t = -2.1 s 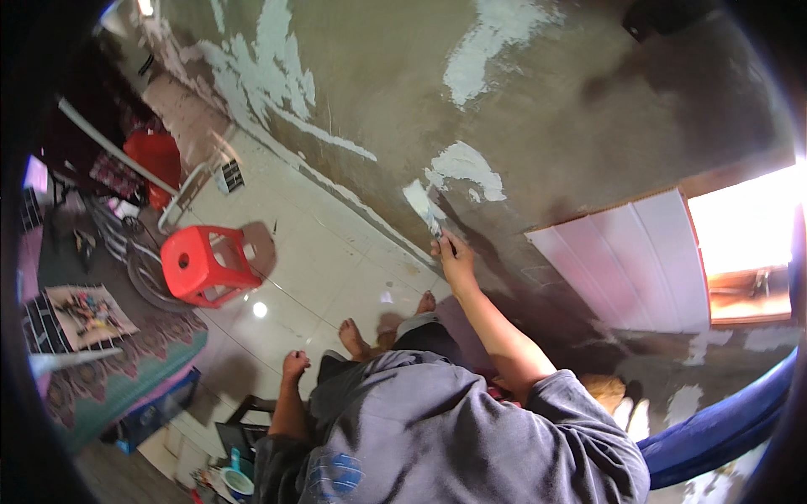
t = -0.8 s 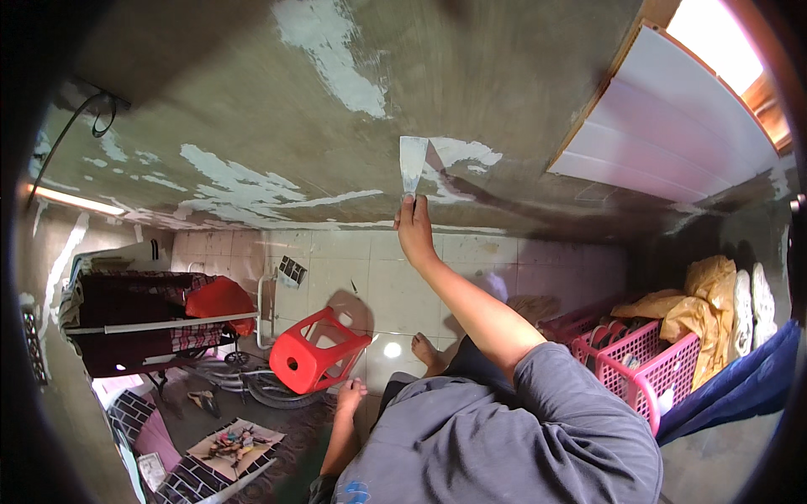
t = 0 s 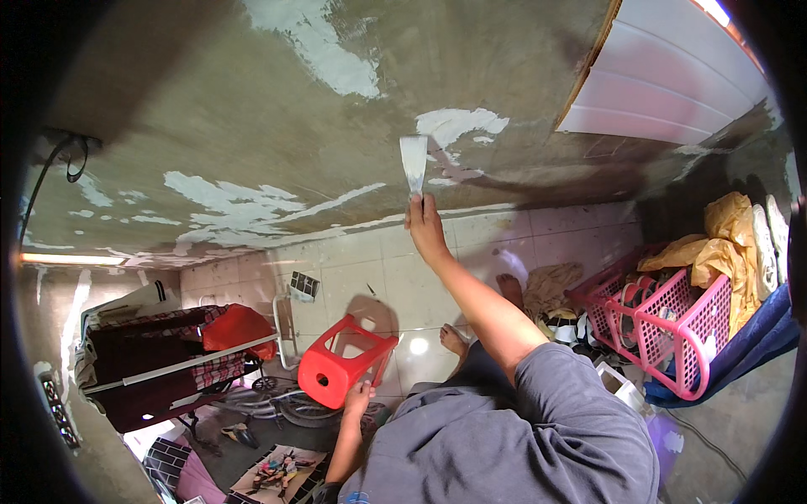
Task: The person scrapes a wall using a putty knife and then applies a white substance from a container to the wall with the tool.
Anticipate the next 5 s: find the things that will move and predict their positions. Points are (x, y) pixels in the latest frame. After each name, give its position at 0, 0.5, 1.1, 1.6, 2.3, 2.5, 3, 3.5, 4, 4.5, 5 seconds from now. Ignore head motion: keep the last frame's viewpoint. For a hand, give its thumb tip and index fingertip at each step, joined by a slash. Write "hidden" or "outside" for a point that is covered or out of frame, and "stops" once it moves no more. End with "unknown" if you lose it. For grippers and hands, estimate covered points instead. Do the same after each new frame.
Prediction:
putty knife with black handle: (416, 179) (430, 188) (438, 187) (450, 187) (461, 171) (485, 171) (493, 161) (488, 156) (502, 160) (509, 158) (527, 151)
left hand: (367, 381)/(371, 387) (369, 388)/(372, 393) (377, 379)/(378, 384) (381, 379)/(381, 383) (390, 374)/(390, 380) (390, 369)/(392, 375) (405, 361)/(407, 369) (400, 358)/(402, 365) (409, 356)/(406, 362) stops
right hand: (415, 197)/(413, 205) (429, 202)/(433, 207) (441, 203)/(450, 206) (454, 203)/(462, 206) (472, 188)/(481, 188) (494, 185)/(503, 184) (509, 175)/(516, 173) (507, 175)/(511, 167) (517, 178)/(519, 168) (528, 178)/(530, 168) (544, 174)/(545, 165)

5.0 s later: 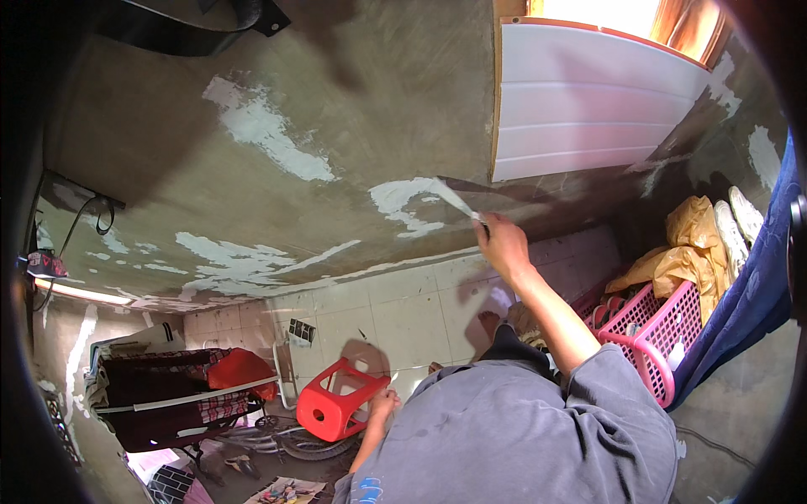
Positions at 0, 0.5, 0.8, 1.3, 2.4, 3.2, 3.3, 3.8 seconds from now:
putty knife with black handle: (463, 207) (480, 206) (456, 204) (455, 207) (465, 210) (363, 206) (310, 172) (280, 139)
right hand: (478, 224)/(482, 215) (492, 220)/(497, 213) (473, 219)/(478, 209) (475, 222)/(472, 206) (483, 225)/(485, 212) (392, 235)/(388, 215) (338, 201)/(334, 177) (300, 170)/(303, 147)

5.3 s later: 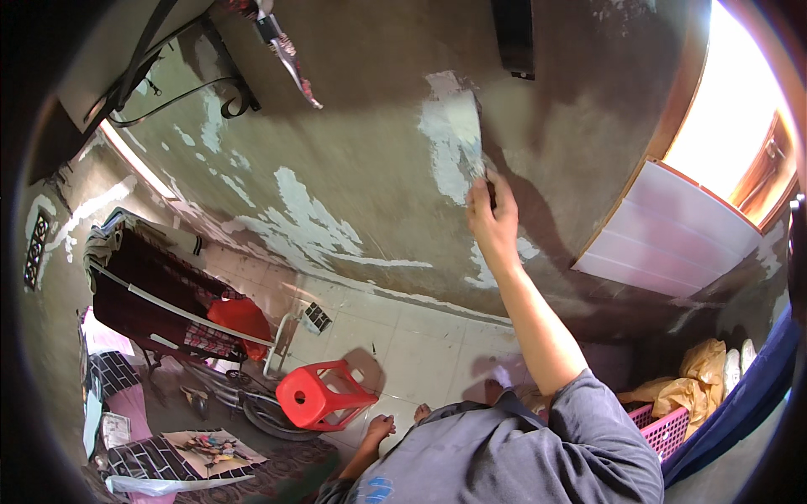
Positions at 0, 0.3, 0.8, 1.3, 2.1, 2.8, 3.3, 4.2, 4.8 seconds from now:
putty knife with black handle: (473, 152) (487, 142) (520, 244) (516, 298) (546, 290) (525, 282) (517, 325) (368, 240) (295, 154)
left hand: (393, 415)/(391, 422) (393, 418)/(391, 427) (396, 417)/(394, 424) (395, 412)/(394, 419) (394, 414)/(391, 421) (389, 429)/(389, 437) (395, 429)/(400, 436) (375, 441)/(380, 448) (370, 443)/(377, 448)
right hand: (477, 181)/(477, 174) (494, 165)/(488, 159) (520, 269)/(520, 274) (523, 317)/(527, 314) (559, 303)/(561, 294) (531, 288)/(534, 284) (523, 333)/(529, 330) (378, 243)/(386, 237) (294, 148)/(303, 140)

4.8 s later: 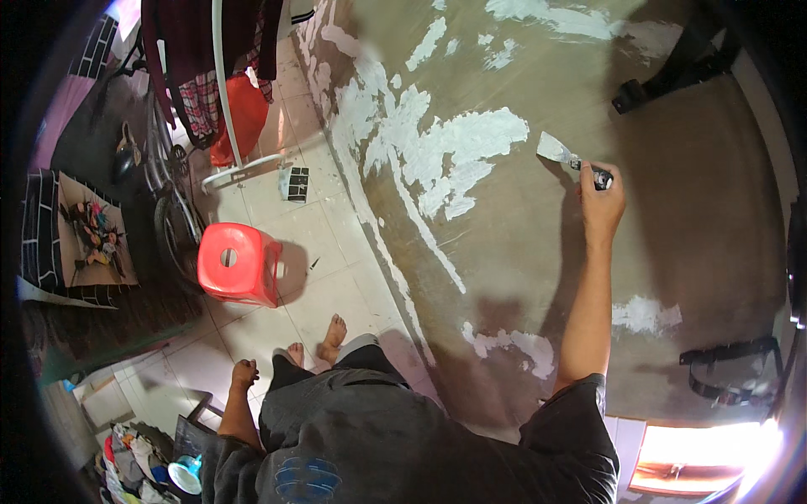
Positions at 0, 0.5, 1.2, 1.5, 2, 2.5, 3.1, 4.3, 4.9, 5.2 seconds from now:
putty knife with black handle: (572, 161) (566, 145) (552, 135) (561, 137) (530, 117) (516, 114) (498, 112) (478, 117) (443, 136) (509, 156)
left hand: (253, 359)/(254, 368) (257, 337)/(258, 346) (268, 323)/(267, 332) (270, 319)/(270, 328) (272, 320)/(272, 330) (272, 319)/(273, 329) (270, 330)/(272, 340) (274, 326)/(275, 336) (275, 331)/(276, 341) (275, 324)/(275, 335)
right hand: (585, 165)/(591, 169) (581, 146)/(590, 150) (565, 137)/(575, 141) (574, 137)/(584, 142) (545, 116)/(556, 119) (526, 111)/(536, 115) (508, 110)/(518, 111) (486, 110)/(496, 110) (447, 133)/(456, 133) (524, 153)/(532, 156)

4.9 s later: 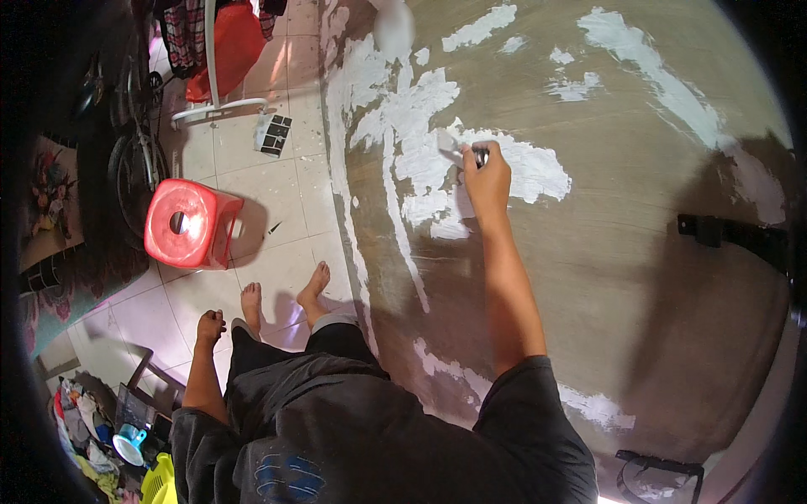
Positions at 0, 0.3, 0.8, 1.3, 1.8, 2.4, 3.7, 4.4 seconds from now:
putty knife with black handle: (462, 150) (534, 210) (593, 222) (544, 209) (577, 222) (517, 209) (547, 191) (502, 186)
left hand: (220, 309)/(221, 319) (222, 301)/(220, 312) (232, 284)/(230, 295) (223, 311)/(221, 320) (228, 302)/(227, 312) (224, 312)/(224, 322) stops
right hand: (468, 149)/(477, 151) (554, 216)/(560, 219) (611, 227)/(619, 233) (560, 211)/(570, 216) (595, 225)/(604, 229) (530, 210)/(540, 213) (564, 191)/(572, 195) (516, 187)/(528, 188)

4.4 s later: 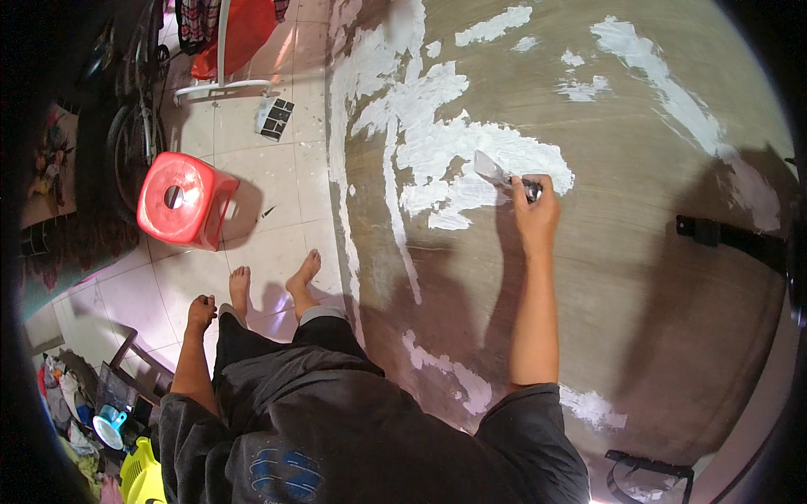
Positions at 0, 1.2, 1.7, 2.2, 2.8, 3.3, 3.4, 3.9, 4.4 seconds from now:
putty knife with black handle: (507, 179) (611, 222) (583, 195) (557, 168) (573, 179) (545, 157) (539, 152) (502, 138) (496, 207)
right hand: (521, 181)/(532, 183) (627, 235)/(631, 241) (601, 205)/(604, 213) (576, 175)/(582, 181) (590, 186)/(597, 192) (561, 158)/(568, 165) (555, 155)/(562, 161) (513, 138)/(523, 142) (509, 217)/(512, 217)

